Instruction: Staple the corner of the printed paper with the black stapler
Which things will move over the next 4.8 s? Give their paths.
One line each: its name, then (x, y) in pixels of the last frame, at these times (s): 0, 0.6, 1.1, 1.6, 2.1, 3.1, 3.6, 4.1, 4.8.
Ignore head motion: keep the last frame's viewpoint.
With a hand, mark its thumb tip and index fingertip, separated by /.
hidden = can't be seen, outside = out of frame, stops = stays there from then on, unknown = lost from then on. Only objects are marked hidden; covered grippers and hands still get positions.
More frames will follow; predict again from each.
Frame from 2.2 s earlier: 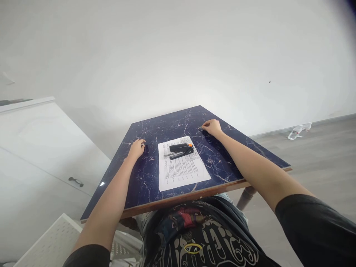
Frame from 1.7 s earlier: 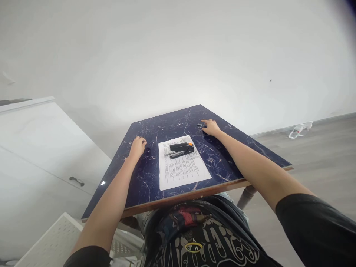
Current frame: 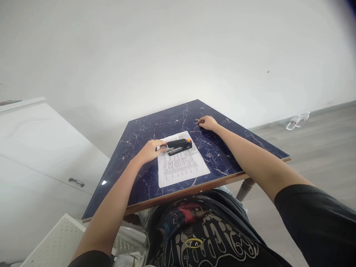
black stapler with orange button: (179, 145) (179, 145) (179, 145) (179, 146) (178, 146) (192, 129) (198, 131) (199, 133) (197, 137)
printed white paper: (181, 159) (181, 159) (181, 159) (181, 159) (181, 159) (176, 151) (173, 150) (165, 141) (166, 139)
left hand: (165, 148)/(168, 146) (169, 153)/(171, 145) (169, 154)/(171, 146) (163, 154)/(167, 151) (166, 149)/(169, 150) (159, 143)/(159, 143) (163, 144)/(165, 139) (152, 138)/(154, 132) (155, 138)/(156, 132)
right hand: (201, 125)/(198, 124) (201, 125)/(198, 124) (200, 123)/(197, 122) (193, 146)/(185, 141) (189, 148)/(185, 143) (190, 132)/(189, 129) (193, 132)/(191, 129) (187, 126)/(200, 125) (185, 130)/(196, 133)

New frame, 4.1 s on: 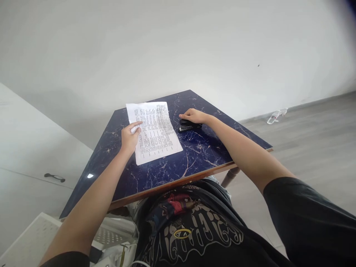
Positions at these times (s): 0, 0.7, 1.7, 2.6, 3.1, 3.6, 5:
black stapler with orange button: (190, 124) (188, 128) (184, 130) (183, 132) (186, 131) (189, 119) (196, 126)
printed white paper: (154, 132) (156, 130) (158, 132) (158, 132) (158, 136) (161, 141) (196, 138)
left hand: (140, 129)/(142, 122) (144, 129)/(145, 123) (145, 131)/(147, 125) (145, 131)/(147, 126) (145, 133)/(149, 128) (150, 140)/(147, 128) (143, 134)/(149, 134)
right hand: (178, 116)/(192, 116) (176, 121)/(187, 124) (173, 124)/(180, 130) (173, 125)/(180, 131) (172, 127)/(176, 131) (186, 125)/(187, 121) (192, 116)/(192, 126)

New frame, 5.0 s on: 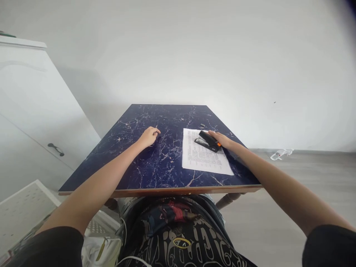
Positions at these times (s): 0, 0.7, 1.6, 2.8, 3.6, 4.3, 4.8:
black stapler with orange button: (209, 141) (205, 138) (145, 143) (179, 144) stops
printed white paper: (205, 152) (204, 149) (143, 155) (180, 157) stops
left hand: (156, 133)/(161, 134) (109, 123)/(111, 120) (103, 126)/(101, 122) (166, 148)/(169, 140) (166, 149)/(170, 141) (164, 150)/(169, 141) (164, 152)/(169, 142)
right hand: (208, 130)/(204, 139) (192, 132)/(191, 126) (144, 140)/(134, 137) (185, 144)/(180, 141) (187, 139)/(181, 140) stops

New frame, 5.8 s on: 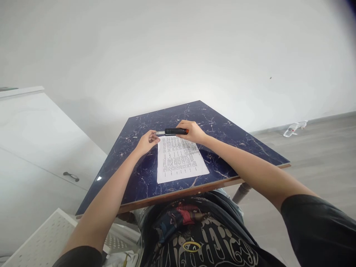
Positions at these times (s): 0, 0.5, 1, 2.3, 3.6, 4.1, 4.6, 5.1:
black stapler with orange button: (176, 131) (171, 135) (172, 136) (176, 136) (176, 141) stops
silver staple strip: hidden hidden hidden (155, 136) (168, 146) (168, 145) (170, 142) (189, 123)
left hand: (161, 141)/(159, 136) (166, 142)/(165, 143) (162, 136)/(163, 140) (156, 134)/(159, 140) (166, 144)/(169, 151) (168, 145)/(169, 152) (167, 144)/(168, 150) (138, 131)/(140, 133)
right hand: (178, 135)/(176, 133) (178, 133)/(171, 134) (178, 134)/(170, 136) (176, 140)/(177, 138) (173, 147)/(168, 144) (171, 145)/(170, 147) (174, 142)/(174, 143) (192, 125)/(191, 125)

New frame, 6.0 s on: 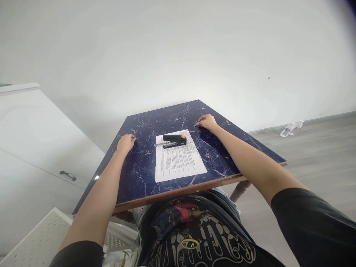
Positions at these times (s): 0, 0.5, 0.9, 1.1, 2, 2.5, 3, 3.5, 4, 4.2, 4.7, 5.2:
silver staple strip: (135, 139) (137, 140) hidden hidden hidden hidden (157, 141) (161, 143) stops
left hand: (133, 141)/(135, 139) (135, 142)/(139, 140) (138, 143)/(141, 143) (138, 145)/(141, 144) (138, 150)/(139, 148) (139, 150)/(139, 148) (155, 143)/(156, 141) (158, 146)/(159, 144) stops

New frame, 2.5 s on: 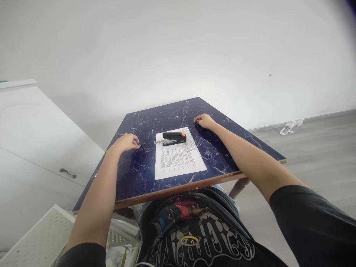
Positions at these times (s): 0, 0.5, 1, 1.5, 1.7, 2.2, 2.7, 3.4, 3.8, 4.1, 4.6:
left hand: (139, 148)/(138, 146) (155, 141)/(155, 139) (158, 144)/(158, 142) (158, 143)/(159, 141) (159, 143)/(159, 141) (159, 143)/(160, 141) (159, 144)/(159, 142) (153, 144)/(154, 144) (155, 143)/(155, 143) (156, 143)/(155, 144) (158, 144)/(157, 145)
right hand: (201, 123)/(194, 123) (200, 123)/(194, 123) (200, 123)/(194, 123) (200, 123)/(194, 123) (200, 123)/(194, 123) (200, 123)/(193, 123) (200, 123)/(193, 123) (189, 138)/(185, 135) (187, 137)/(185, 135) (187, 137)/(185, 135) (187, 137)/(196, 133)

